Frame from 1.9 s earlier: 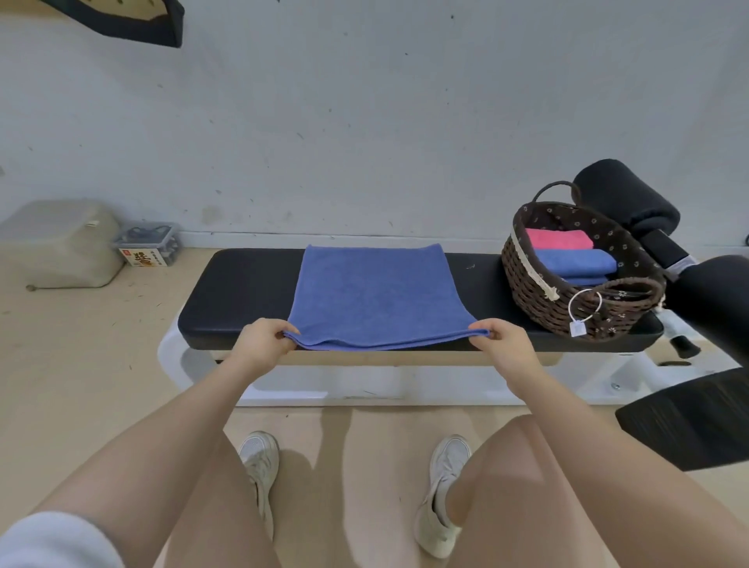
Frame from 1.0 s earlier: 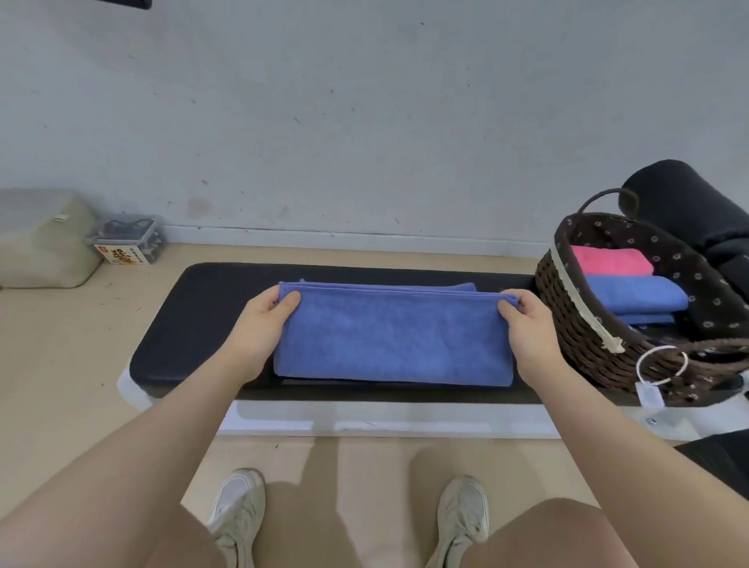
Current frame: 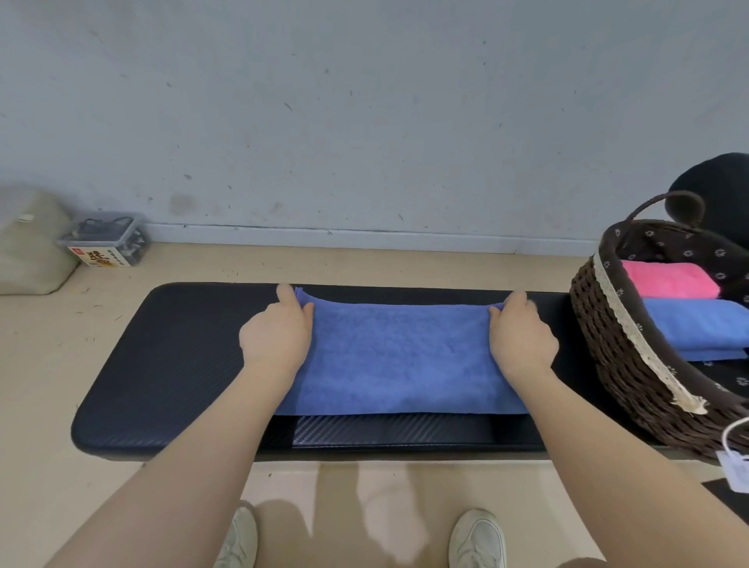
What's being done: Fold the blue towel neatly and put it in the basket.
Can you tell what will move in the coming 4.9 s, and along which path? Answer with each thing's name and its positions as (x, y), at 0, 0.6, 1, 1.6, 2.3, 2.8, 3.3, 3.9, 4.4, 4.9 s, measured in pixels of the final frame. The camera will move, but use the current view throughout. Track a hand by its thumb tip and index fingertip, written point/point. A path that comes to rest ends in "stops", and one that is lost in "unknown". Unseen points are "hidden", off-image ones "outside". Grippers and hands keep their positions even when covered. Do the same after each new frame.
blue towel: (399, 357) (391, 361) (406, 362) (394, 360) (342, 354) (347, 357) (346, 357) (345, 358) (361, 363) (328, 367)
left hand: (300, 298)/(279, 301) (366, 396)/(342, 313) (392, 385)/(354, 310) (445, 395)/(430, 312) (298, 333)/(317, 312) (350, 394)/(334, 319) (317, 326)/(299, 314) (345, 371)/(329, 334) (378, 394)/(361, 329) (312, 327)/(284, 295)
right hand: (500, 304)/(512, 308) (407, 354)/(418, 313) (495, 354)/(521, 331) (478, 334)/(478, 335) (311, 340)/(321, 322) (375, 349)/(399, 316) (385, 332)/(396, 329) (375, 351)/(381, 358) (366, 356)/(375, 335) (315, 369)/(310, 333)

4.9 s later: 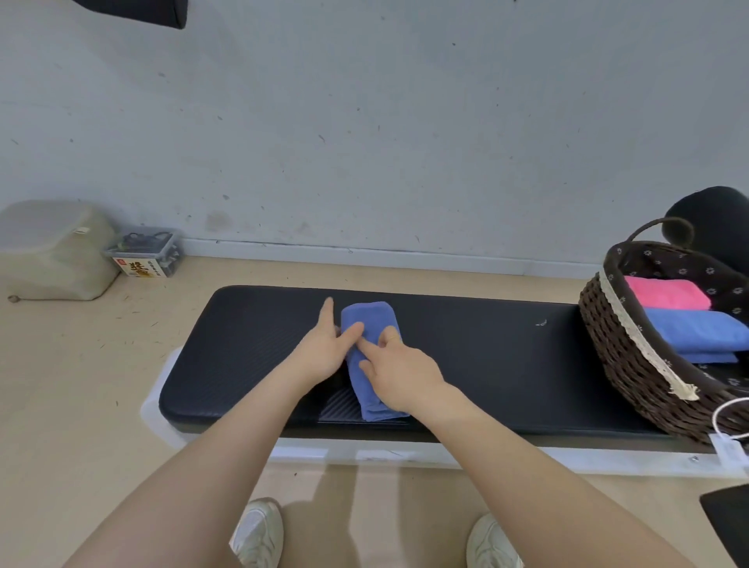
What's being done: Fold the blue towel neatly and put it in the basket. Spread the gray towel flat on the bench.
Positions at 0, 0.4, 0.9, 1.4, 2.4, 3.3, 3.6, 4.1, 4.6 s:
blue towel: (373, 357) (381, 362) (410, 361) (657, 289) (716, 383) (697, 385) (741, 376) (741, 376) hidden
left hand: (360, 322)/(333, 297) (385, 339)/(372, 295) (402, 331)/(397, 321) (607, 257)/(597, 253) (681, 390)/(659, 365) (649, 368)/(633, 308) (719, 343)/(685, 323) (368, 394)/(356, 377) outside
right hand: (364, 357)/(357, 329) (380, 375)/(360, 363) (427, 378)/(442, 354) (689, 282)/(679, 260) (706, 367)/(718, 366) (705, 402)/(687, 318) (727, 350)/(721, 326) (412, 357)/(421, 368) outside

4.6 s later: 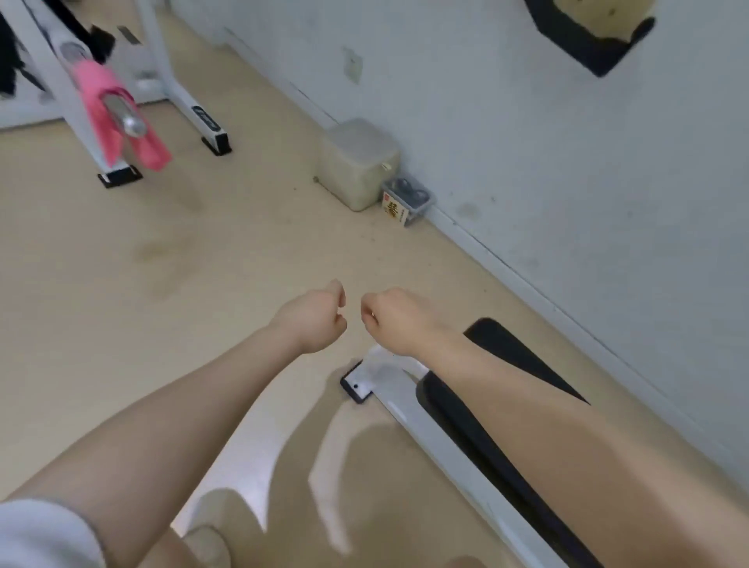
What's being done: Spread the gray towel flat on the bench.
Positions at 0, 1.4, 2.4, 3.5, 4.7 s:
left hand: (336, 312)/(338, 301) outside outside outside outside
right hand: (372, 307)/(367, 313) outside outside outside outside

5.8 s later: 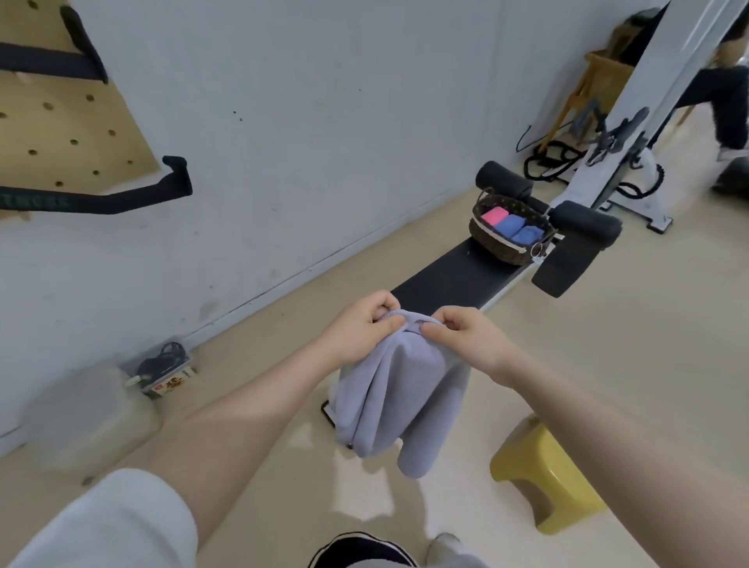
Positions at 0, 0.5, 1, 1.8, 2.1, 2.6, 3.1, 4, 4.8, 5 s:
gray towel: (400, 389) (463, 258) (464, 220) (432, 237) (429, 292) (446, 307) (450, 310) (440, 311) stops
left hand: (401, 317)/(396, 322) (438, 212)/(440, 216) (419, 221)/(413, 220) (416, 268)/(412, 275) (426, 320)/(422, 326) (442, 345)/(437, 348) (404, 350)/(395, 350) (407, 345)/(404, 348) (416, 358)/(415, 371) (421, 363)/(417, 372)
right hand: (420, 325)/(434, 339) (477, 254)/(493, 249) (484, 220)/(495, 215) (460, 238)/(465, 240) (454, 290)/(461, 291) (480, 305)/(485, 303) (429, 311)/(424, 313) (392, 323)/(382, 325) (385, 319)/(393, 318) (391, 318)/(375, 316)

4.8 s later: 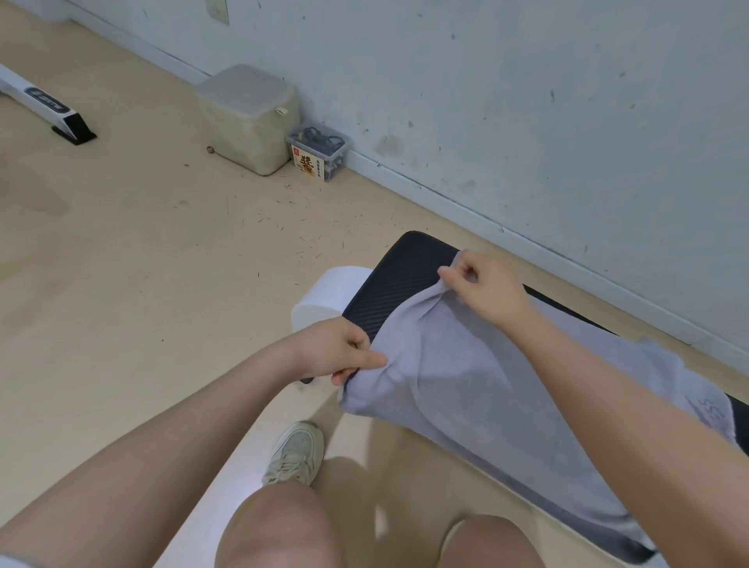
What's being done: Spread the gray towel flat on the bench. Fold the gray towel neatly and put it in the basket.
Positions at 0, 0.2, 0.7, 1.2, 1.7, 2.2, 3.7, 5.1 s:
gray towel: (521, 392) (529, 395) (524, 404) (472, 359) (501, 372) (501, 372) (548, 390) (576, 422)
left hand: (388, 363)/(356, 368) (385, 382)/(352, 370) (373, 379)/(358, 361) (310, 339)/(306, 341) (407, 335)/(411, 321) (615, 451)/(629, 425) (682, 394)/(680, 355) outside/(710, 531)
right hand: (446, 270)/(457, 284) (462, 296)/(450, 265) (494, 283)/(483, 272) (410, 208)/(399, 206) (498, 305)/(483, 295) (726, 489)/(707, 455) outside outside

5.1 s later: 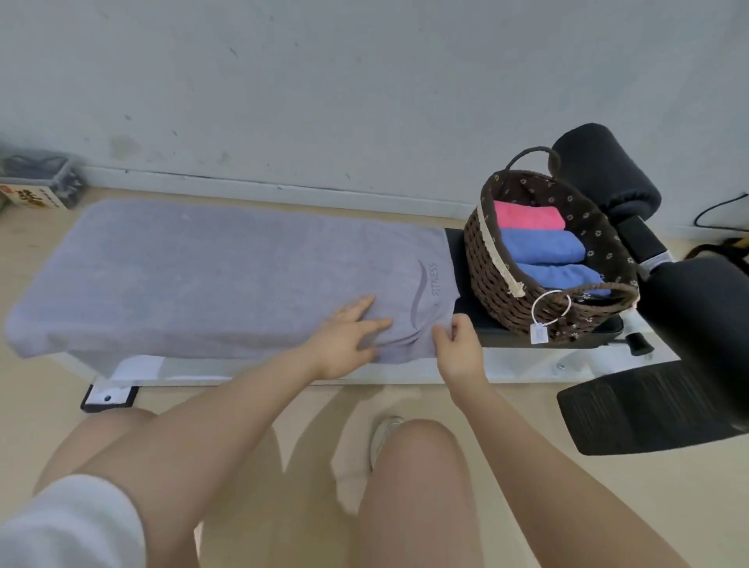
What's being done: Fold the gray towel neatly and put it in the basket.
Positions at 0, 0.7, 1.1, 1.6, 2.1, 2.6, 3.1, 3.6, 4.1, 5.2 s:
gray towel: (246, 281) (206, 275) (177, 273) (184, 272) (195, 268) (189, 264) (188, 274) (201, 266) (260, 317) (327, 108)
left hand: (375, 346)/(388, 309) outside (9, 336)/(14, 339) (86, 287)/(73, 287) (85, 287)/(107, 275) (104, 286)/(118, 284) (54, 223)/(21, 199) (8, 186)/outside (39, 214)/(13, 196) (183, 69)/(176, 47)
right hand: (438, 327)/(439, 334) (72, 266)/(64, 269) (77, 312)/(72, 319) (102, 291)/(87, 272) (93, 292)/(98, 285) (119, 303)/(96, 290) (179, 301)/(178, 310) (359, 258)/(348, 280) (467, 250)/(456, 218) (458, 124)/(471, 105)

